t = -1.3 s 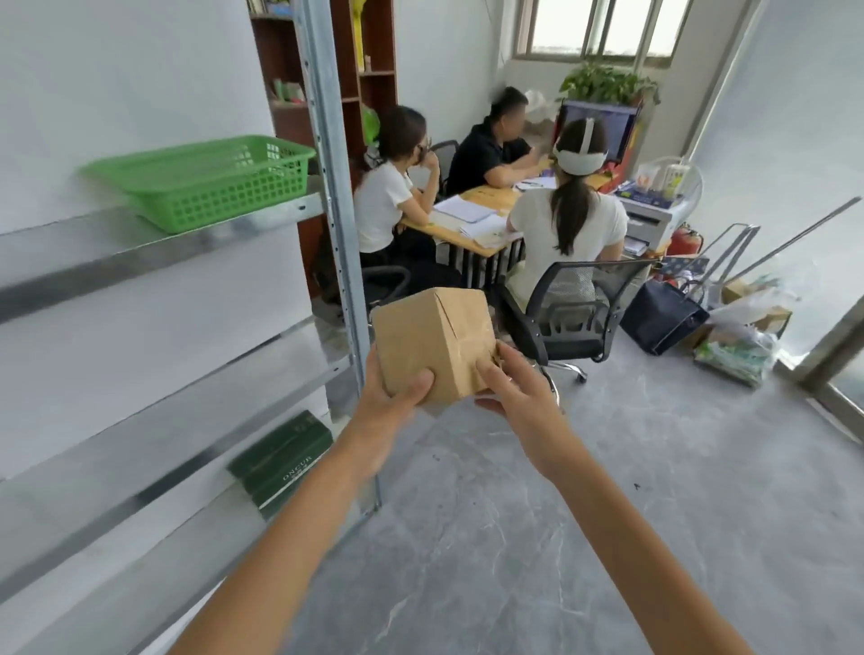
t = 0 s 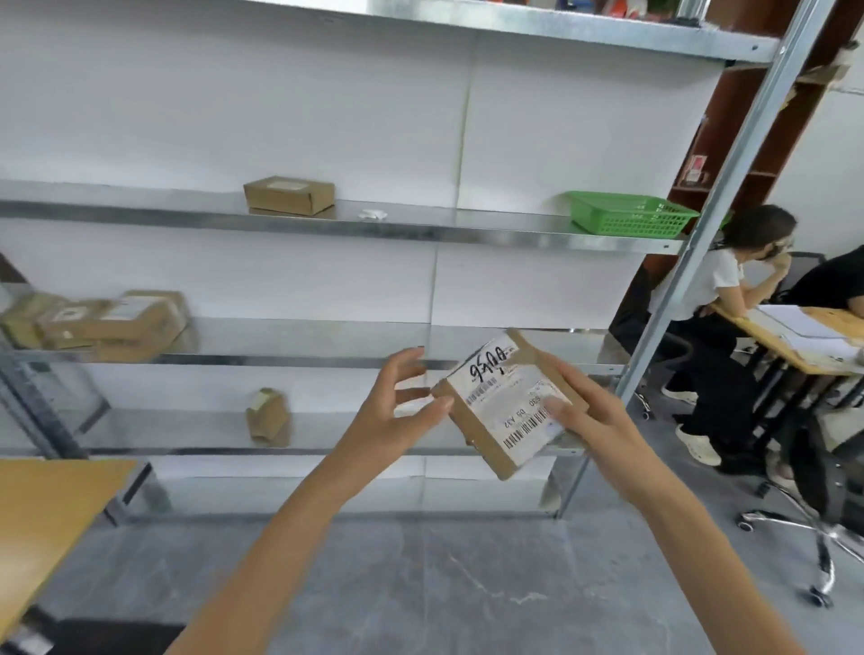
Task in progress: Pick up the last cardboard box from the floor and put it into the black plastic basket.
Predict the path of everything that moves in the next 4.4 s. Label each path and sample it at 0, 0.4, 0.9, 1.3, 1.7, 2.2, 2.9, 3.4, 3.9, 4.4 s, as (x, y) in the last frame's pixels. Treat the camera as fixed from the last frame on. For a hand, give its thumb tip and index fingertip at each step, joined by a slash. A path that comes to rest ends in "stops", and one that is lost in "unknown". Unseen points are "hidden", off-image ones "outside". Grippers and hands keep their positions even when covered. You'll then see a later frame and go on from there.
small cardboard box with white label marked 9500: (509, 402) (263, 440) (186, 535) outside hidden hidden hidden hidden outside outside
left hand: (455, 394)/(432, 346) (231, 467)/(244, 422) (150, 540)/(137, 564) outside unknown
right hand: (537, 406)/(530, 357) (331, 359)/(341, 330) (197, 542)/(242, 443) outside unknown

